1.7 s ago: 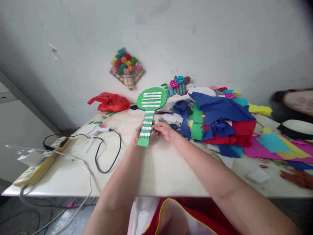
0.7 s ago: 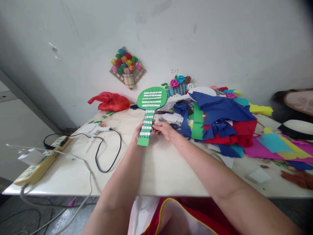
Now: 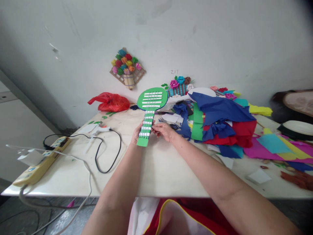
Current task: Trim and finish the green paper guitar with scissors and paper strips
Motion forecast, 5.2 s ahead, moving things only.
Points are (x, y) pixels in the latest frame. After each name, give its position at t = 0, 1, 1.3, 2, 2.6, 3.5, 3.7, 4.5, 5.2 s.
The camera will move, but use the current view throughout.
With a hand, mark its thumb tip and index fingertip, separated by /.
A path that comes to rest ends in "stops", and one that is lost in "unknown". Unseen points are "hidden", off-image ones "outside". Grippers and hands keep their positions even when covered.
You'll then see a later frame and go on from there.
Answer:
green paper guitar: (150, 110) (150, 110) (150, 110) (150, 110) (154, 111) (156, 114) (155, 116) stops
left hand: (144, 123)/(149, 118) (144, 123)/(149, 118) (144, 123)/(149, 118) (147, 122)/(151, 117) (148, 123)/(152, 118) (150, 123)/(155, 119) (148, 121)/(154, 121) (149, 124)/(149, 125) (149, 124)/(150, 124)
right hand: (152, 127)/(152, 130) (152, 127)/(152, 130) (151, 127)/(152, 130) (158, 125)/(157, 126) (159, 123)/(156, 125) (157, 124)/(157, 126) (156, 125)/(156, 126) (155, 128)/(155, 129) (155, 128)/(155, 129)

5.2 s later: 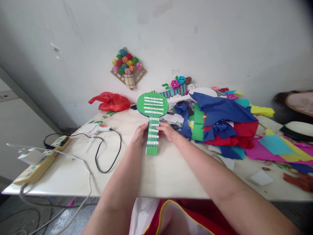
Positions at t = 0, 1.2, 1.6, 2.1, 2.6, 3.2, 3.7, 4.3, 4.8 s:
left hand: (149, 124)/(150, 124) (149, 123)/(150, 124) (150, 123)/(151, 125) (149, 122)/(150, 125) (149, 123)/(149, 125) (146, 121)/(147, 123) (142, 119)/(146, 124) (145, 120)/(147, 123) (146, 121)/(148, 124)

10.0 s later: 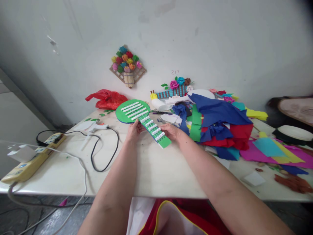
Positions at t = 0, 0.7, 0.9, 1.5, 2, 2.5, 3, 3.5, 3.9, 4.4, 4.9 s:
green paper guitar: (141, 117) (141, 118) (141, 117) (140, 118) (139, 118) (130, 118) (132, 117) (134, 117) (134, 118) (133, 118) (136, 118)
left hand: (139, 119)/(143, 120) (139, 119)/(143, 120) (139, 119)/(142, 120) (139, 119)/(142, 120) (138, 120)/(140, 121) (132, 120)/(134, 120) (133, 120)/(136, 120) (136, 119)/(138, 119) (136, 120)/(138, 120) (137, 120)/(138, 121) (138, 121)/(140, 121)
right hand: (158, 129)/(158, 129) (157, 130)/(158, 131) (157, 131)/(158, 132) (156, 131)/(158, 133) (157, 127)/(158, 130) (171, 119)/(169, 118) (169, 125)/(167, 125) (170, 126)/(167, 125) (170, 121)/(168, 121) (149, 130)/(145, 126) (148, 131)/(144, 126)

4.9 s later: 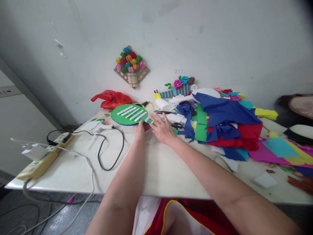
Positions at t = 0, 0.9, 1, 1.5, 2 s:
green paper guitar: (141, 118) (146, 117) (147, 117) (144, 118) (147, 119)
left hand: (143, 120)/(145, 121) (150, 122)/(152, 123) (150, 122)/(153, 123) (148, 121)/(151, 123) (147, 121)/(148, 121)
right hand: (153, 131)/(149, 125) (152, 121)/(150, 122) (151, 120)/(149, 121) (149, 123)/(150, 123) (170, 116)/(170, 119)

